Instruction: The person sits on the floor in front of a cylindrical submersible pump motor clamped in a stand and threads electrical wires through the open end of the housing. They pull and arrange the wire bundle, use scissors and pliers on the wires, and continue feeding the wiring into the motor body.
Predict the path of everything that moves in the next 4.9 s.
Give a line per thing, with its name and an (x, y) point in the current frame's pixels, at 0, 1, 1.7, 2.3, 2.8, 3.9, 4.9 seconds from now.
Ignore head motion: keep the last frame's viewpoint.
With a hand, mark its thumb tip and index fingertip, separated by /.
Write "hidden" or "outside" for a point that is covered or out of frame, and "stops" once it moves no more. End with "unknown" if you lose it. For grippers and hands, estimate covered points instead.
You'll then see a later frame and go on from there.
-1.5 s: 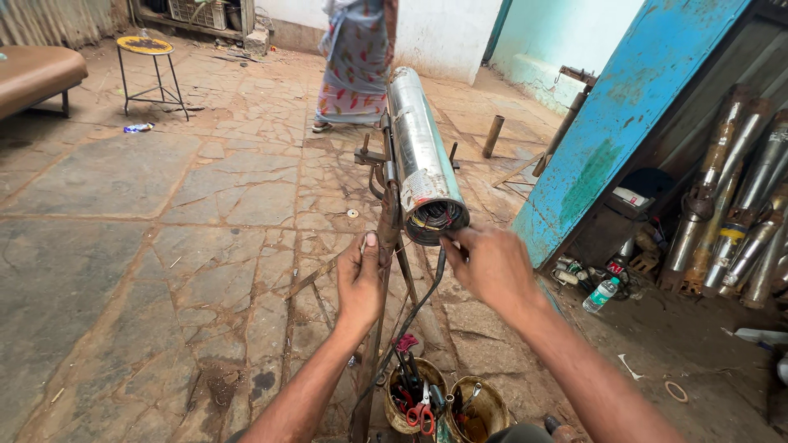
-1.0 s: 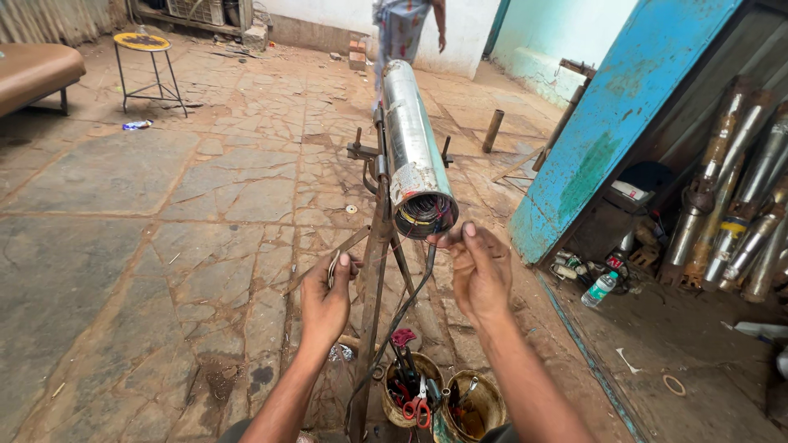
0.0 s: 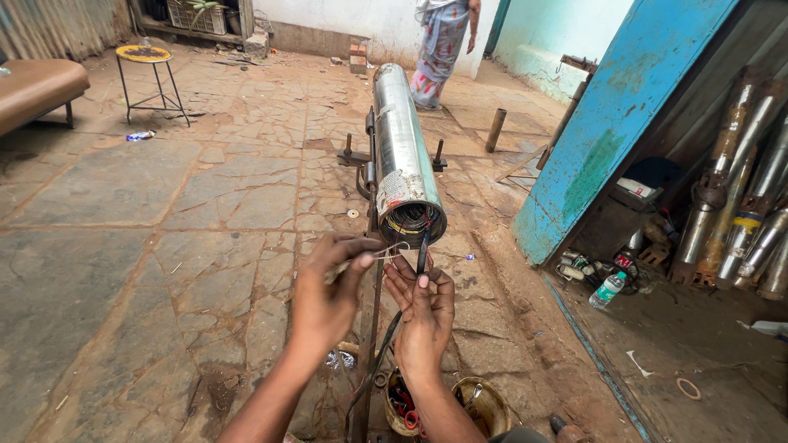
thin red wire: (394, 249) (405, 255) (411, 256) (404, 255) (409, 260) hidden hidden
thick black power cable: (395, 322) (393, 317) (401, 304) (384, 323) (392, 315) (412, 264) (415, 257)
left hand: (370, 258)/(376, 246) (388, 280)/(390, 257) (390, 282)/(390, 260) (387, 277)/(386, 262) (391, 281)/(391, 264) (413, 271)/(408, 265) (413, 270)/(407, 268)
right hand: (423, 279)/(420, 271) (436, 263)/(437, 256) (442, 253)/(445, 247) (422, 282)/(419, 275) (446, 269)/(446, 264) (432, 235)/(435, 224) (429, 237)/(440, 230)

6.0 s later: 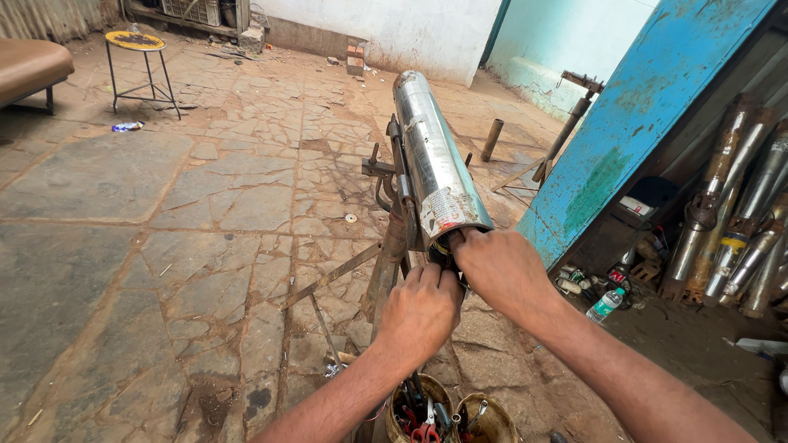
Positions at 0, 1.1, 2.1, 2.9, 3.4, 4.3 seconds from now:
thin red wire: (446, 262) (441, 265) (427, 331) (436, 286) (432, 275) (421, 266)
thick black power cable: (463, 290) (463, 290) (443, 338) (453, 331) (461, 352) (461, 352)
left hand: (446, 294)/(441, 291) (427, 307)/(431, 278) (435, 429)/(421, 433) (445, 316)/(425, 291) (435, 290)/(438, 294) (398, 286)/(419, 288)
right hand: (474, 259)/(471, 246) (468, 257)/(468, 249) (461, 271)/(461, 258) (442, 269)/(458, 257) (442, 271)/(455, 257) (454, 268)/(455, 258)

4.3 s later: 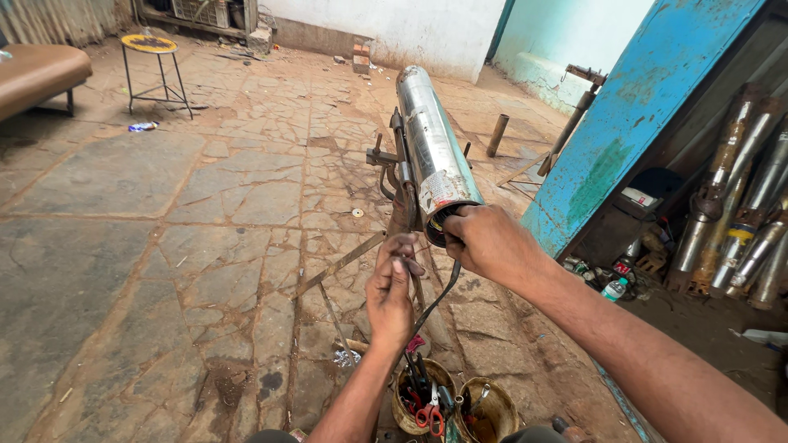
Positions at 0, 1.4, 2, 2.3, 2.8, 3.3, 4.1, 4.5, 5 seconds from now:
thin red wire: (421, 244) (418, 269) (413, 248) (424, 253) (438, 255) (425, 255) (430, 284) (429, 295) (377, 293)
left hand: (400, 260)/(419, 263) (408, 301)/(400, 328) (397, 270)/(395, 295) (407, 290)/(410, 312) (430, 269)/(436, 287) (402, 274)/(417, 283) (447, 363)/(426, 368) (421, 366)/(420, 382) (336, 349)/(347, 355)
right hand: (452, 245)/(453, 237) (448, 242)/(449, 231) (457, 260)/(434, 227) (435, 291)/(423, 265) (463, 242)/(455, 225) (445, 238)/(451, 232) (450, 239)/(457, 227) (448, 241)/(451, 231) (463, 338)/(463, 336)

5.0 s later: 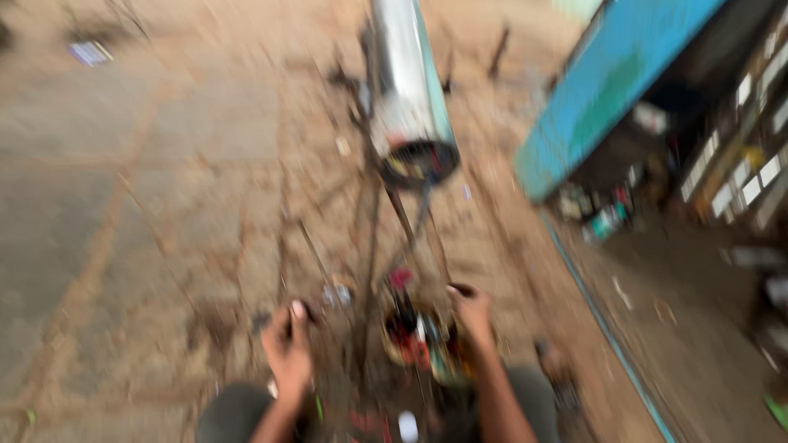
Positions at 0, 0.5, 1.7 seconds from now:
red-handled scissors: (420, 345) (422, 326) (389, 283)
thin red wire: (345, 240) (335, 258) (402, 169)
left hand: (300, 301)/(315, 305) (323, 318)/(321, 314) (382, 176)/(385, 169)
right hand: (444, 279)/(445, 277) (412, 326)/(416, 332) (404, 320)/(366, 300)

